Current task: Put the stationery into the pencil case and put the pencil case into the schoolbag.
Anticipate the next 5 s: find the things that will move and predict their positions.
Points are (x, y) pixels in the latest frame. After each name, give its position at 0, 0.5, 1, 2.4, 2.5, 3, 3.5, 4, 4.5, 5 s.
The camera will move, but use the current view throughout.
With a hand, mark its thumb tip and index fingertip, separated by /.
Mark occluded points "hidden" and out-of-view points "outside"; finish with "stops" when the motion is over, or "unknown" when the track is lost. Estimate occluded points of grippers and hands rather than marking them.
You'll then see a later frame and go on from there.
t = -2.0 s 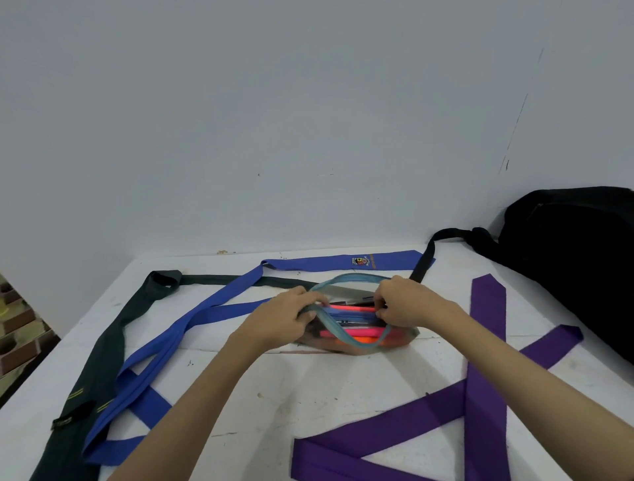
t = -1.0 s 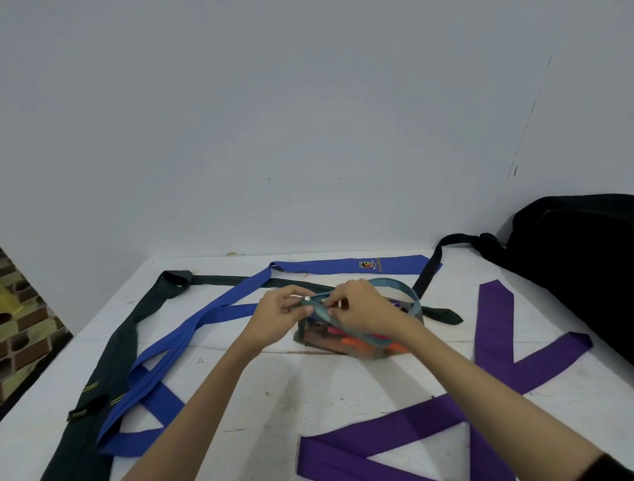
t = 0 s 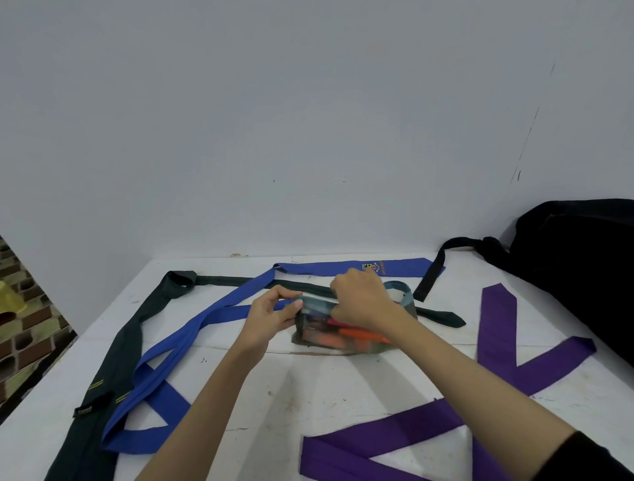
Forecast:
clear pencil case with teal zipper: (353, 327) (359, 330) (361, 322) (345, 334) (346, 335) (345, 335) (342, 332) (364, 298) (477, 289) (617, 256)
black backpack: (590, 268) (590, 268) (590, 268) (590, 268) (590, 268) (590, 268) (590, 268) (590, 268) (590, 268) outside
left hand: (302, 298)/(301, 298) (317, 303)/(314, 293) (374, 342)/(358, 309) (373, 346)/(354, 314) (373, 348)/(354, 316) (367, 347)/(352, 317) (364, 344)/(352, 315) (382, 311)/(365, 280) (497, 264)/(484, 276) (633, 232)/(628, 246)
right hand: (336, 300)/(341, 296) (371, 304)/(375, 308) (389, 315)/(391, 315) (359, 297)/(359, 300) (362, 309)/(361, 309) (381, 311)/(381, 313) (403, 304)/(403, 297) (402, 272)/(400, 244) (624, 280)/outside outside

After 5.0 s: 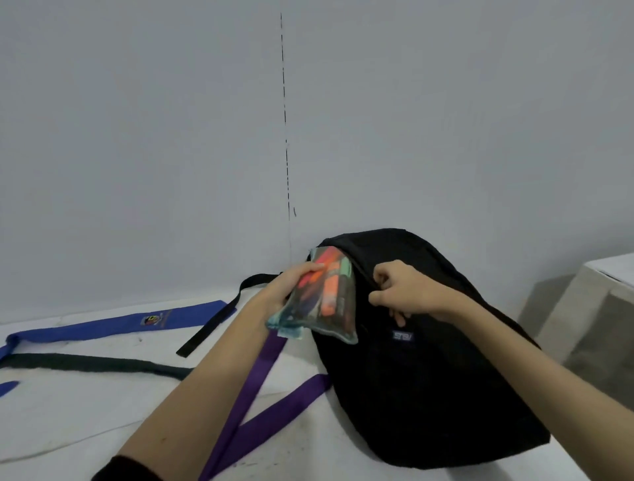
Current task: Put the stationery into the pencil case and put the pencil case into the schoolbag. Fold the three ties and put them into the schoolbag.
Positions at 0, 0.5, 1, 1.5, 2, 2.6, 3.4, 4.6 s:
clear pencil case with teal zipper: (322, 294) (352, 275) (356, 263) hidden hidden hidden hidden hidden
purple tie: hidden hidden hidden hidden hidden outside (278, 334) (298, 153)
black backpack: (421, 352) (491, 311) (510, 296) (490, 320) (474, 360) (415, 294) stops
left hand: (331, 269)/(333, 282) (351, 248)/(358, 263) (371, 267)/(342, 243) (363, 301)/(387, 295) (254, 395)/(236, 364) (235, 387)/(231, 382) (335, 219)/(331, 241) (272, 96)/(286, 106)
right hand: (372, 297)/(383, 289) (380, 278)/(393, 266) (385, 277)/(395, 265) (381, 281)/(370, 257) (341, 285)/(348, 288) (241, 367)/(256, 373) (331, 245)/(318, 225) (288, 86)/(284, 105)

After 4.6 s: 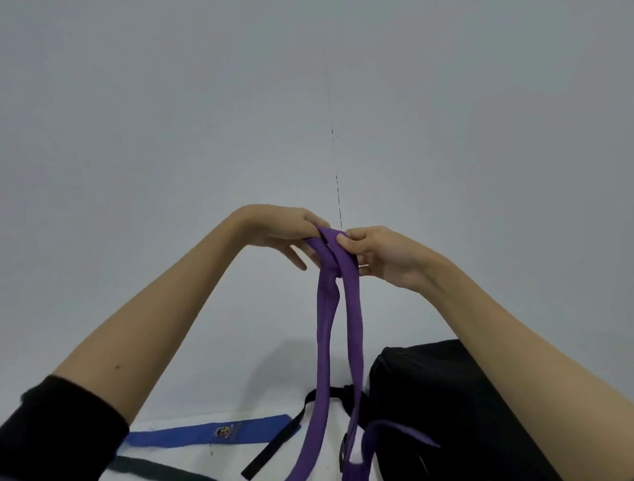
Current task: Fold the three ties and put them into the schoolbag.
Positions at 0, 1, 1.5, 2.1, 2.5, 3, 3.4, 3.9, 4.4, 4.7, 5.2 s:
purple tie: (335, 298) (353, 303) (347, 310) (348, 334) (350, 355) (347, 348) (333, 340) (343, 350) (350, 362) (340, 359) (340, 363)
left hand: (323, 245)/(332, 252) (358, 196)/(369, 182) (359, 253)/(376, 261) (341, 216)/(375, 240) (357, 243)/(375, 247) (332, 216)/(345, 215) (325, 208)/(335, 193) (312, 206)/(343, 224) (344, 257)/(363, 255) (352, 246)/(363, 249) (341, 244)/(352, 234)
right hand: (333, 240)/(331, 252) (346, 221)/(343, 229) (354, 209)/(364, 218) (333, 216)/(332, 216) (359, 206)/(351, 251) (336, 285)/(345, 311) (337, 349)/(337, 370) (332, 272)/(326, 291) (340, 279)/(336, 306) (344, 288)/(343, 317) (344, 319)/(341, 345)

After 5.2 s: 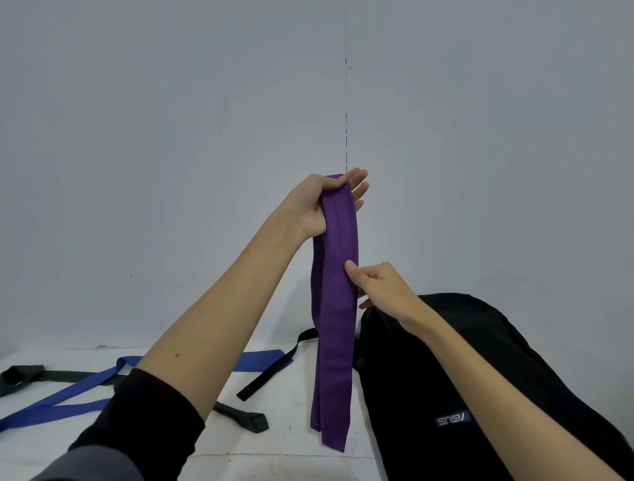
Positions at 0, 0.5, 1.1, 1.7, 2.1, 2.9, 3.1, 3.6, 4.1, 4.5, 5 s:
purple tie: (337, 303) (346, 279) (351, 306) (347, 315) (367, 276) (370, 287) (366, 288) (366, 295) (348, 305) (368, 300) (375, 305)
left hand: (348, 185)/(361, 174) (335, 165)/(340, 148) (331, 200)/(352, 231) (354, 259)/(361, 262) (339, 329)/(344, 341) (378, 242)/(376, 238) (399, 208)/(393, 220) (365, 216)/(372, 229) (351, 199)/(368, 228) (358, 214)/(392, 240) (354, 219)/(389, 251)
right hand: (344, 261)/(339, 288) (337, 237)/(335, 255) (350, 212)/(344, 230) (351, 209)/(352, 225) (386, 164)/(386, 176) (374, 167)/(379, 185) (371, 166)/(374, 185) (375, 172)/(375, 189) (359, 196)/(356, 208) (371, 175)/(365, 184) (380, 177)/(390, 187)

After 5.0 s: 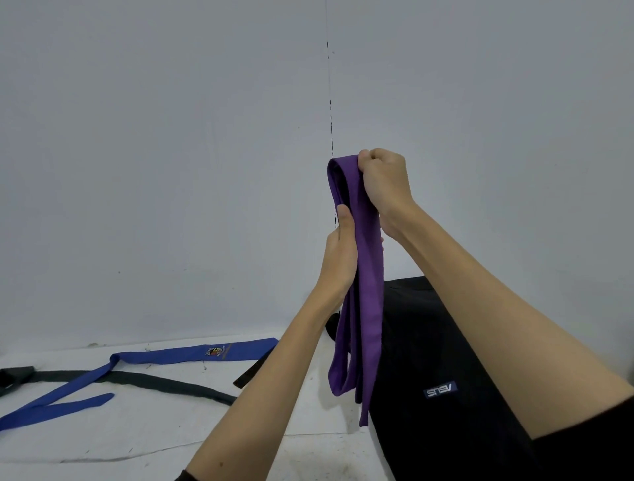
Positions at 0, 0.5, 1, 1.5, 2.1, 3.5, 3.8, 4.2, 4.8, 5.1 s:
purple tie: (365, 286) (363, 286) (367, 277) (368, 257) (362, 260) (352, 329) (352, 322) (365, 285) (361, 271) (350, 323)
left hand: (341, 203)/(377, 233) (347, 217)/(388, 238) (366, 253)/(373, 259) (353, 316)/(351, 336) (394, 227)/(385, 217) (375, 290)/(378, 292) (374, 314)/(383, 310) (368, 378)/(381, 358) (365, 290)/(375, 287) (358, 289)/(367, 282)
right hand: (365, 160)/(375, 169) (373, 157)/(375, 157) (377, 155)/(380, 148) (388, 147)/(389, 132) (371, 134)/(376, 125) (347, 227)/(334, 241) (347, 216)/(337, 219) (374, 184)/(381, 184) (365, 168)/(376, 169) (372, 230)/(377, 239)

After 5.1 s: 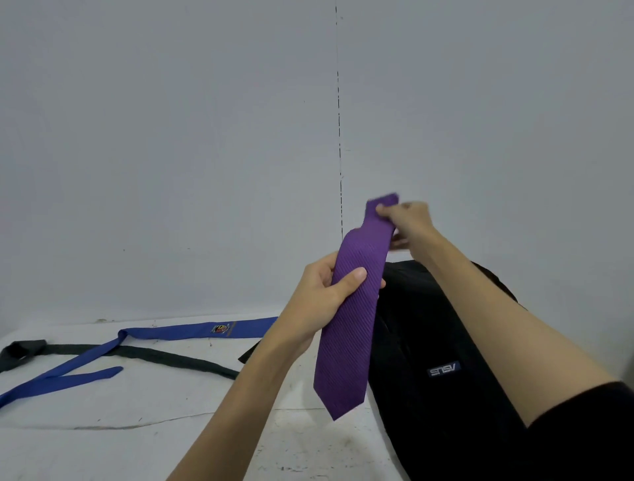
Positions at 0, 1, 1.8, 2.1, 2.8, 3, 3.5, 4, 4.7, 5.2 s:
purple tie: (355, 303) (334, 300) (350, 286) (354, 280) (348, 272) (350, 276) (332, 285) (338, 288) (365, 334) (402, 322)
black backpack: (464, 375) (464, 375) (464, 375) (464, 375) (464, 375) (464, 375) (464, 375) (464, 375) (490, 389) (487, 381)
left hand: (363, 268)/(373, 261) (344, 254)/(334, 241) (349, 271)/(354, 262) (349, 271)/(361, 277) (332, 264)/(349, 283) (339, 274)/(360, 275) (322, 266)/(345, 278) (332, 262)/(352, 281) (364, 316)/(368, 327) (397, 304)/(402, 310)
right hand: (379, 209)/(383, 218) (348, 244)/(333, 246) (343, 222)/(340, 229) (353, 214)/(350, 222) (351, 241)/(350, 261) (357, 254)/(356, 268) (334, 296)/(336, 285) (347, 303)/(350, 293) (406, 352)/(422, 350) (423, 330)/(439, 337)

